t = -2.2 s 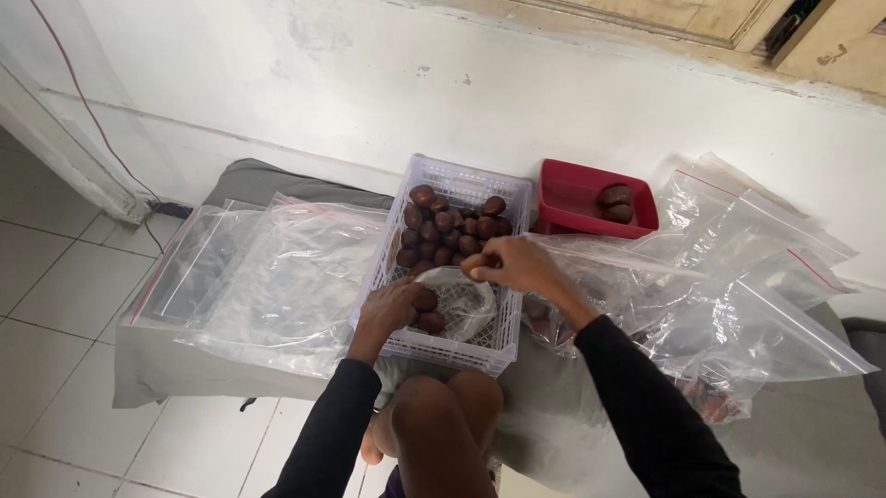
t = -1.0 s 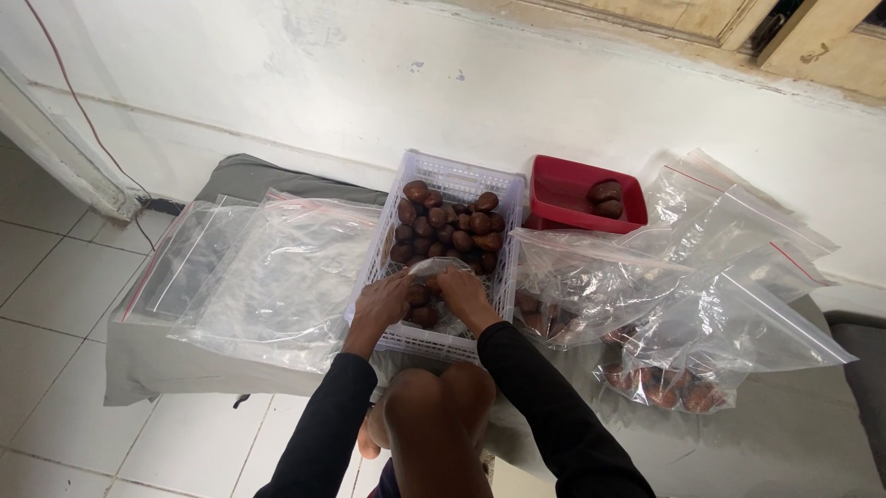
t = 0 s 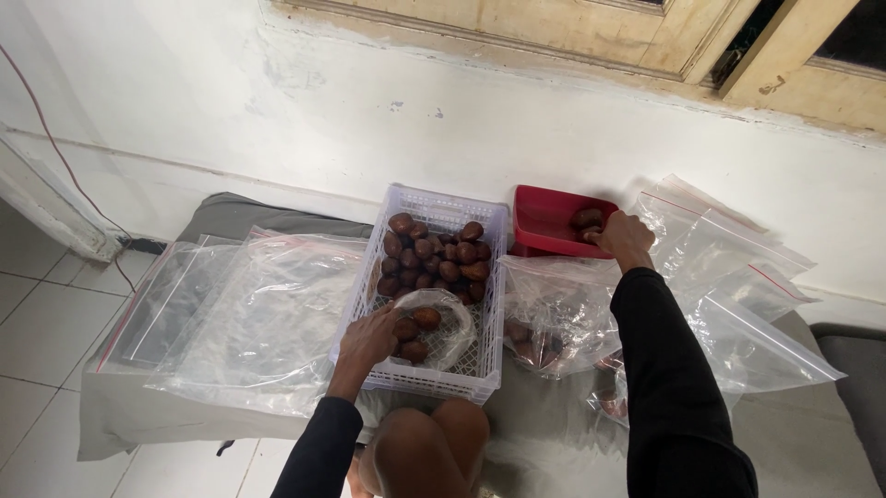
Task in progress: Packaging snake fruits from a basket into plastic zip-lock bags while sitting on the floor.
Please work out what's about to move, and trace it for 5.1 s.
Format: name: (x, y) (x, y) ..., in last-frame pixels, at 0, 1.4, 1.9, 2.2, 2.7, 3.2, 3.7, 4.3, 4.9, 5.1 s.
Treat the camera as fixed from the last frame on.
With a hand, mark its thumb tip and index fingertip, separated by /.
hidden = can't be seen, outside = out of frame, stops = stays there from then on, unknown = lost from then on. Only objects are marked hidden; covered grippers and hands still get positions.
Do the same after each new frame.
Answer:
brown snake fruit: (592, 234) (430, 334) stops
brown snake fruit: (588, 217) (588, 217) (588, 217) (588, 217) (583, 219) (586, 218) (588, 214) (447, 306) (445, 314) (444, 316)
right hand: (586, 237)/(612, 232) (431, 348)/(439, 328) (435, 346)/(443, 325) (433, 342)/(445, 325) (587, 216)/(594, 200) (592, 230)/(595, 203) (583, 225)/(598, 213) (440, 315)/(457, 307) (449, 322)/(444, 314) (449, 324)/(443, 308)

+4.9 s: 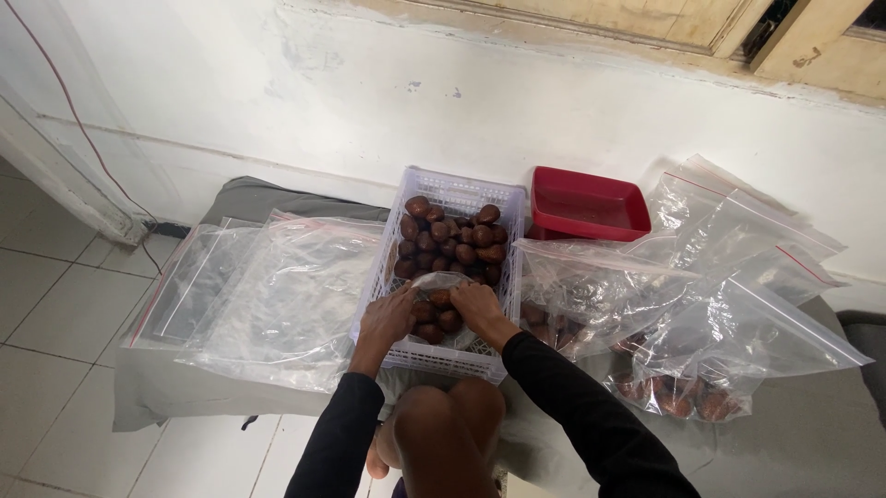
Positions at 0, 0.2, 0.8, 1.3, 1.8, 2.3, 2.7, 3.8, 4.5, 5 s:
clear zip-lock bag: (440, 310) (439, 310) (439, 308) (434, 308) (438, 305) (437, 308) (439, 307) (448, 289) (451, 300) (451, 298)
left hand: (410, 314)/(417, 288) (410, 316)/(417, 289) (404, 309)/(409, 273) (411, 314)/(394, 294) (406, 297)/(395, 289) (424, 291)/(410, 289) (430, 292)/(418, 281) (376, 267)/(382, 257) (382, 273)/(375, 272) (404, 276)/(396, 276)
right hand: (468, 304)/(462, 296) (468, 306)/(462, 290) (462, 314)/(477, 287) (471, 303)/(477, 290) (458, 295)/(474, 288) (455, 280)/(456, 297) (447, 293)/(462, 292) (512, 289)/(520, 286) (507, 303)/(516, 305) (498, 290)/(504, 308)

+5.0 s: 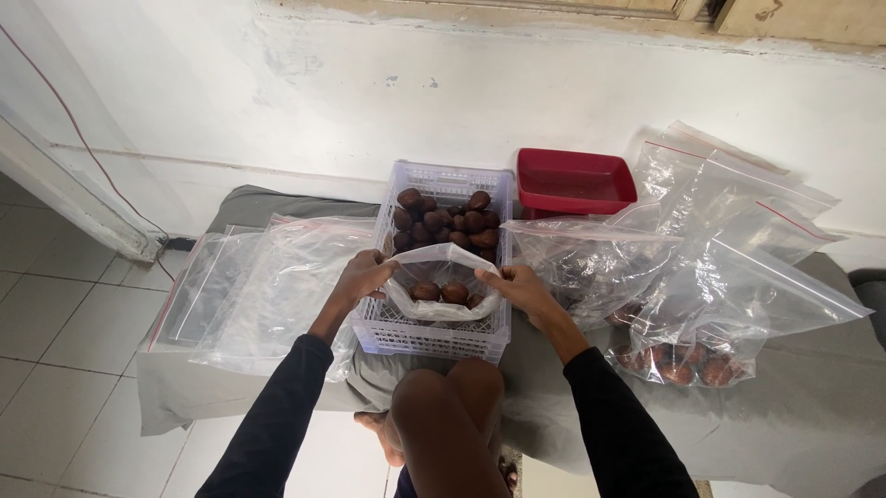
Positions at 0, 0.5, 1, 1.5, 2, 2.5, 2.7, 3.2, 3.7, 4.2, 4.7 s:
left hand: (395, 265)/(389, 267) (396, 263)/(401, 271) (395, 261)/(392, 260) (366, 263)/(361, 258) (370, 266)/(369, 265) (406, 263)/(392, 268) (400, 262)/(395, 268) (380, 277)/(371, 272) (365, 276)/(357, 275) (384, 271)/(376, 274) (386, 263)/(388, 264)
right hand: (486, 272)/(494, 289) (479, 273)/(480, 278) (494, 278)/(504, 280) (510, 279)/(516, 269) (499, 282)/(510, 284) (474, 278)/(486, 290) (475, 280)/(481, 281) (497, 293)/(507, 289) (511, 295)/(519, 291) (493, 280)/(500, 297) (494, 263)/(492, 270)

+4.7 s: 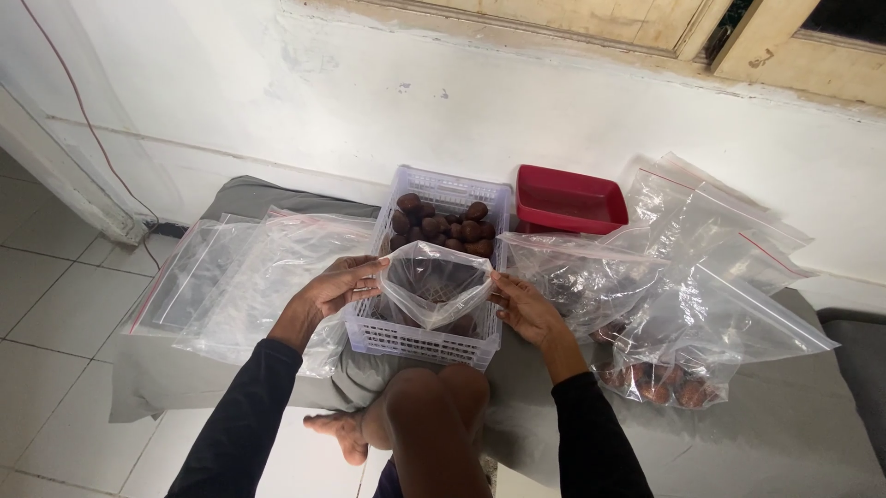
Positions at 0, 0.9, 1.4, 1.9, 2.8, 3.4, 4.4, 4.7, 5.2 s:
left hand: (388, 264)/(389, 265) (356, 265)/(353, 259) (386, 252)/(375, 261) (384, 239)/(384, 247) (373, 270)/(366, 265) (356, 262)/(360, 254) (389, 273)/(387, 262) (394, 266)/(381, 262) (365, 261)/(363, 253)
right hand: (492, 273)/(489, 279) (506, 301)/(515, 291) (496, 284)/(501, 292) (500, 264)/(498, 269) (509, 288)/(519, 289) (527, 294)/(532, 287) (520, 285)/(524, 280) (517, 285)/(529, 286) (546, 290)/(548, 280)

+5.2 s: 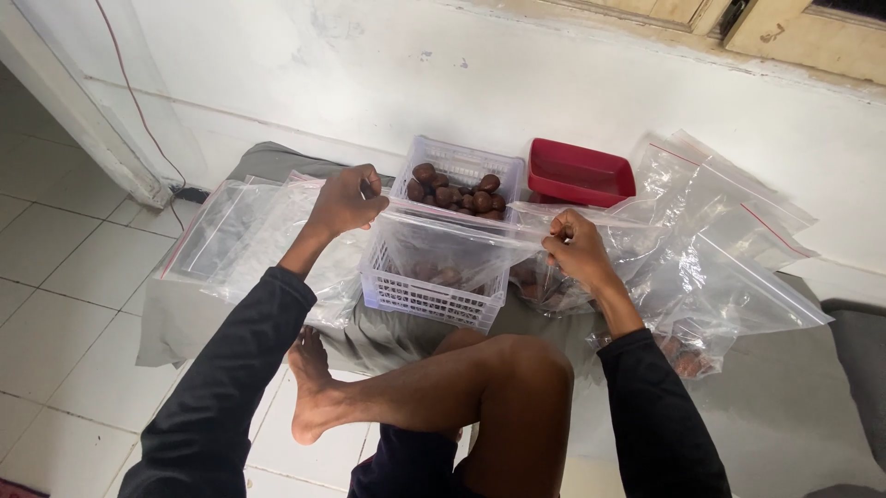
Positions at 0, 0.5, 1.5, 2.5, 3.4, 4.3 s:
left hand: (381, 208)/(380, 200) (381, 201)/(381, 198) (402, 209)/(390, 205) (392, 195)/(387, 186) (388, 201)/(397, 191) (405, 190)/(404, 194)
right hand: (548, 245)/(551, 235) (529, 228)/(535, 238) (538, 234)/(550, 232) (553, 228)/(553, 239) (558, 249)/(561, 248) (417, 237)/(425, 174)

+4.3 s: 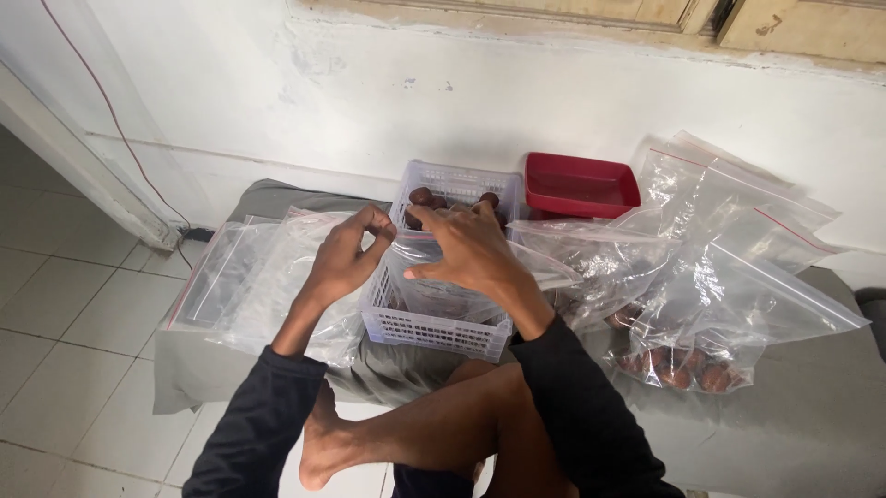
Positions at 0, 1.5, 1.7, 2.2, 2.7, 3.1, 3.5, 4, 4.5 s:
left hand: (393, 230)/(393, 233) (394, 245)/(400, 243) (397, 248)/(401, 242) (399, 248)/(403, 245) (401, 250)/(404, 245) (401, 247)/(403, 244) (401, 246)/(402, 244) (389, 262)/(386, 262) (385, 265)/(377, 270)
right hand: (410, 277)/(413, 211) (407, 250)/(408, 240) (410, 250)/(408, 242) (410, 252)/(411, 246) (410, 248)/(410, 244) (408, 251)/(414, 245) (407, 248)/(413, 244) (403, 258)/(409, 257) (409, 260)/(414, 260)

